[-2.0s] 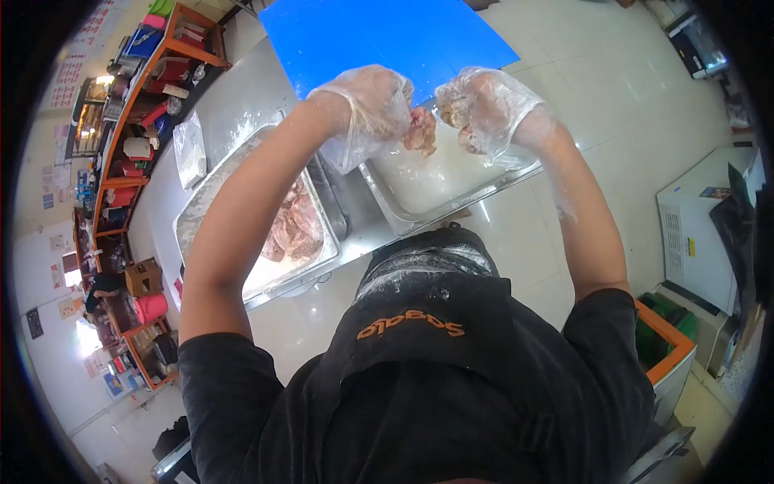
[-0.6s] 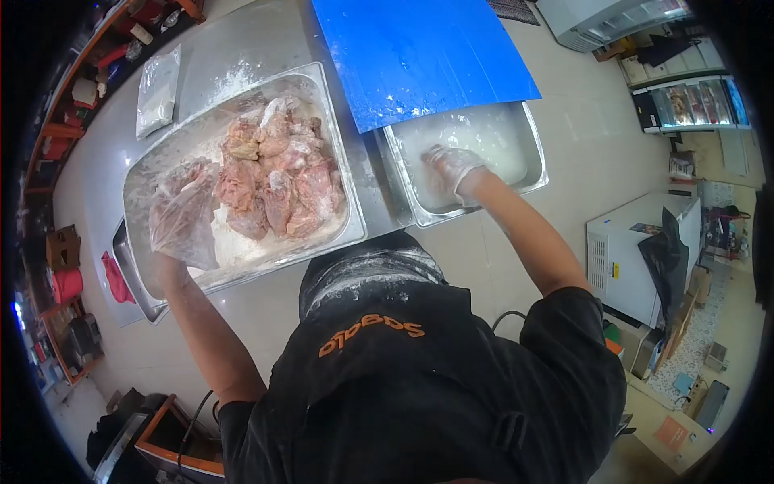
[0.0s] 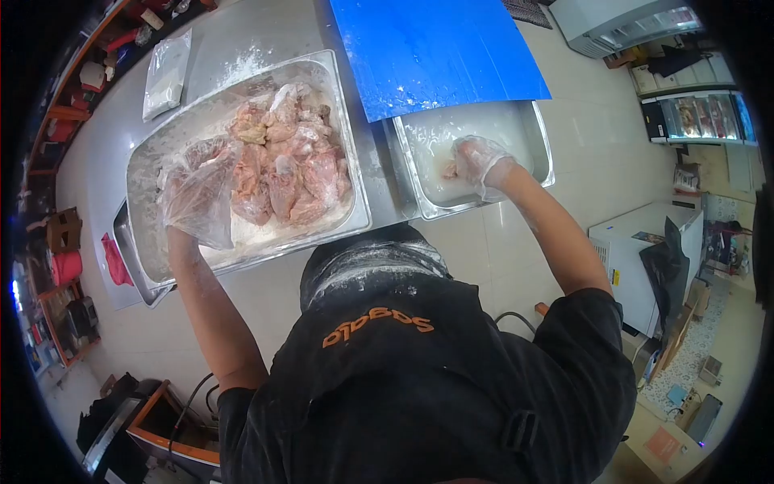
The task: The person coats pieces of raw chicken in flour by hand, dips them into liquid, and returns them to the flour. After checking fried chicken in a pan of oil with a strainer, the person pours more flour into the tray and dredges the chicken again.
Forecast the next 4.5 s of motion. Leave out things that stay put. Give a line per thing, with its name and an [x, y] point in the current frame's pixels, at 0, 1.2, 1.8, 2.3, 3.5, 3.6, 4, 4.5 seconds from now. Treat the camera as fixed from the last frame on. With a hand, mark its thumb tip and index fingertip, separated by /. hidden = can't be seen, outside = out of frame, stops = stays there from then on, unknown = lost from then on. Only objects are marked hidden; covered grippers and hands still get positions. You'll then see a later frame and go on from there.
left hand: [224, 161]/[219, 147] [147, 200]/[149, 200] [163, 198]/[164, 199] [162, 183]/[163, 184] [181, 221]/[179, 210] [187, 219]/[187, 209] [172, 200]/[177, 180] [170, 173]/[166, 167]
right hand: [452, 165]/[465, 160] [291, 117]/[272, 91] [195, 177]/[198, 165] [171, 179]/[187, 161] [170, 222]/[183, 199] [176, 226]/[190, 204] [180, 228]/[190, 213] [168, 227]/[177, 205]

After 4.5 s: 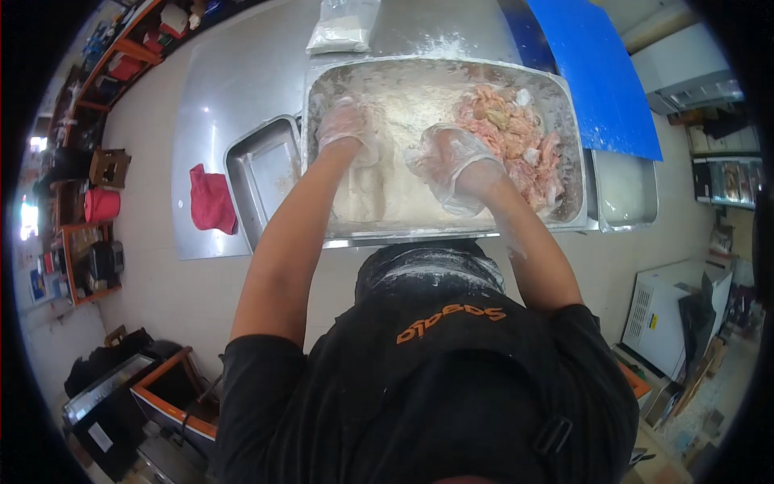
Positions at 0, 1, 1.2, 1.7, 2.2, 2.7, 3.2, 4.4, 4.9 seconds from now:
floured chicken pieces: hidden hidden hidden hidden hidden [553, 134] [631, 183] [644, 180] [663, 182]
floured chicken pieces: hidden hidden hidden hidden [419, 148] [592, 136] [649, 190] [659, 189] [657, 186]
left hand: [361, 114]/[352, 107] [360, 115]/[354, 112] [366, 125]/[359, 119] [366, 143]/[358, 137] [365, 150]/[367, 142] [563, 147]/[552, 119] [634, 184]/[629, 178] [647, 187]/[644, 172] [671, 185]/[665, 184]
right hand: [425, 166]/[434, 147] [445, 186]/[449, 158] [446, 192]/[452, 165] [433, 186]/[442, 173] [415, 138]/[423, 138] [591, 170]/[589, 154] [649, 197]/[646, 191] [659, 192]/[657, 191] [660, 189]/[663, 180]

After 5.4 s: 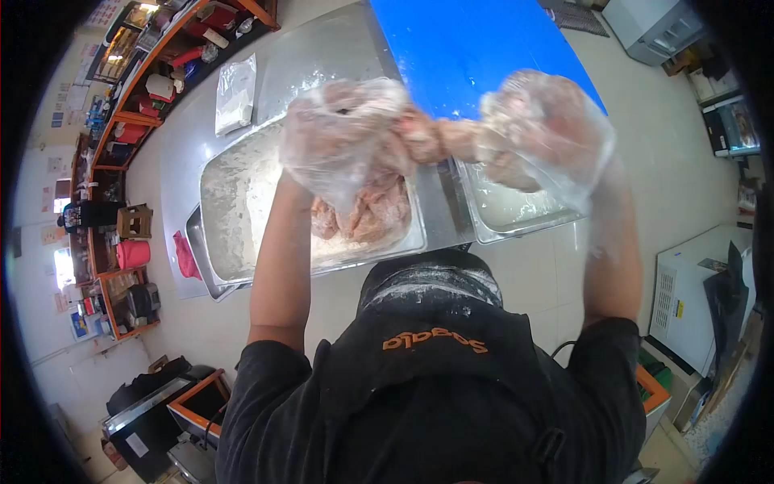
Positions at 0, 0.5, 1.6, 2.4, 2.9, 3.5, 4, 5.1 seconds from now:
crumpled floury plastic gloves: hidden hidden [297, 197] [237, 194] [722, 296] [739, 318] [718, 389] [667, 393]
left hand: [367, 104]/[366, 94] [244, 186]/[258, 164] [240, 277]/[238, 241] [252, 189]/[239, 173] [709, 274]/[717, 248] [745, 317]/[747, 313] [720, 391]/[720, 393] [670, 395]/[668, 392]
right hand: [506, 132]/[508, 98] [311, 177]/[316, 151] [313, 172]/[314, 164] [264, 212]/[257, 201] [694, 374]/[707, 338] [684, 409]/[684, 402] [687, 428]/[688, 423] [696, 402]/[693, 399]

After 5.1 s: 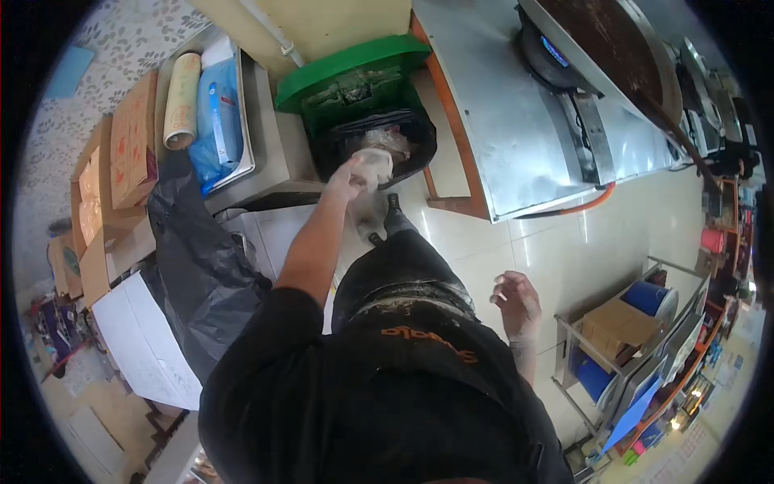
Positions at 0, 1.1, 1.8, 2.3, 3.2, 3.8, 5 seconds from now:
wire strainer with wooden handle: [641, 102] [670, 78] [667, 56] [679, 84] [689, 96] [676, 98] hidden
fried chicken pieces: hidden hidden [643, 38] [649, 61] [641, 50] hidden hidden
left hand: [357, 161]/[360, 164] [439, 314]/[438, 312] [482, 311]/[480, 308] [458, 285]/[452, 283] [457, 248]/[452, 247] [591, 214]/[580, 219] [604, 163]/[603, 168]

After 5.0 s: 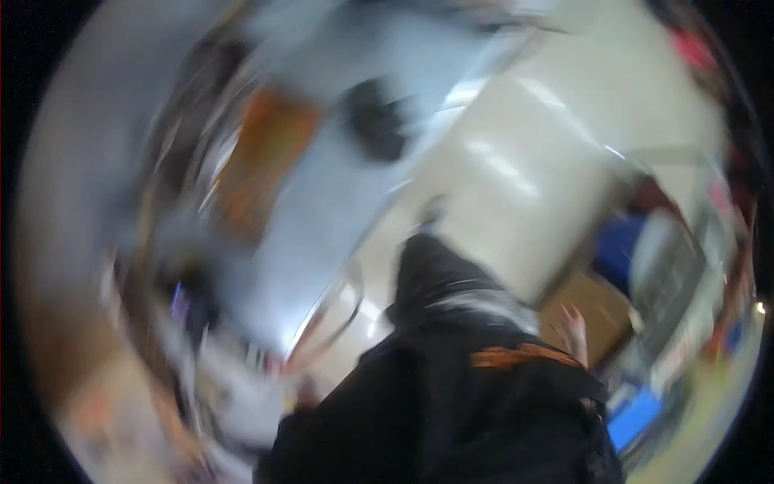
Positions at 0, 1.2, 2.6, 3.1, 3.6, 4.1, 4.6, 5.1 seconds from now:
clean clear plastic gloves: hidden hidden hidden [154, 357] [149, 363] [149, 385] [161, 411] [159, 422]
left hand: [271, 333]/[278, 333] [493, 235]/[485, 233] [223, 457]/[223, 454] [153, 361]/[150, 358] [145, 366]/[144, 364] [148, 390]/[148, 389] [160, 418]/[160, 417] [159, 430]/[156, 429]
right hand: [568, 304]/[567, 304] [691, 318]/[700, 303] [235, 441]/[230, 437] [189, 407]/[185, 404] [181, 401]/[178, 398] [166, 410]/[164, 407] [160, 407]/[158, 400] [155, 415]/[155, 413]

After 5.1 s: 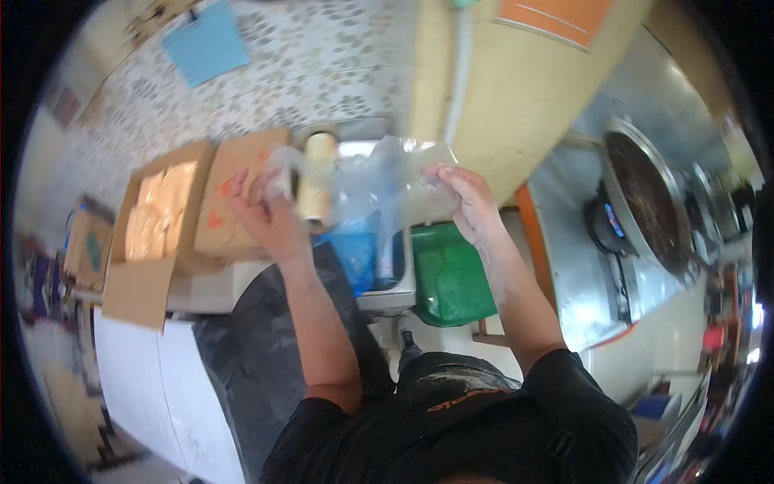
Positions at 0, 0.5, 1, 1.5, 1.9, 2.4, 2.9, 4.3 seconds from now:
clean clear plastic gloves: [369, 181] [622, 423] outside outside outside [656, 466] [664, 445] [708, 355]
left hand: [273, 183]/[273, 169] [623, 439]/[629, 428] outside outside outside [659, 463]/[658, 461] [670, 433]/[668, 433] [700, 364]/[701, 363]
right hand: [443, 172]/[429, 170] [625, 433]/[620, 433] outside outside outside [663, 463]/[659, 468] [673, 439]/[675, 441] [718, 354]/[716, 347]

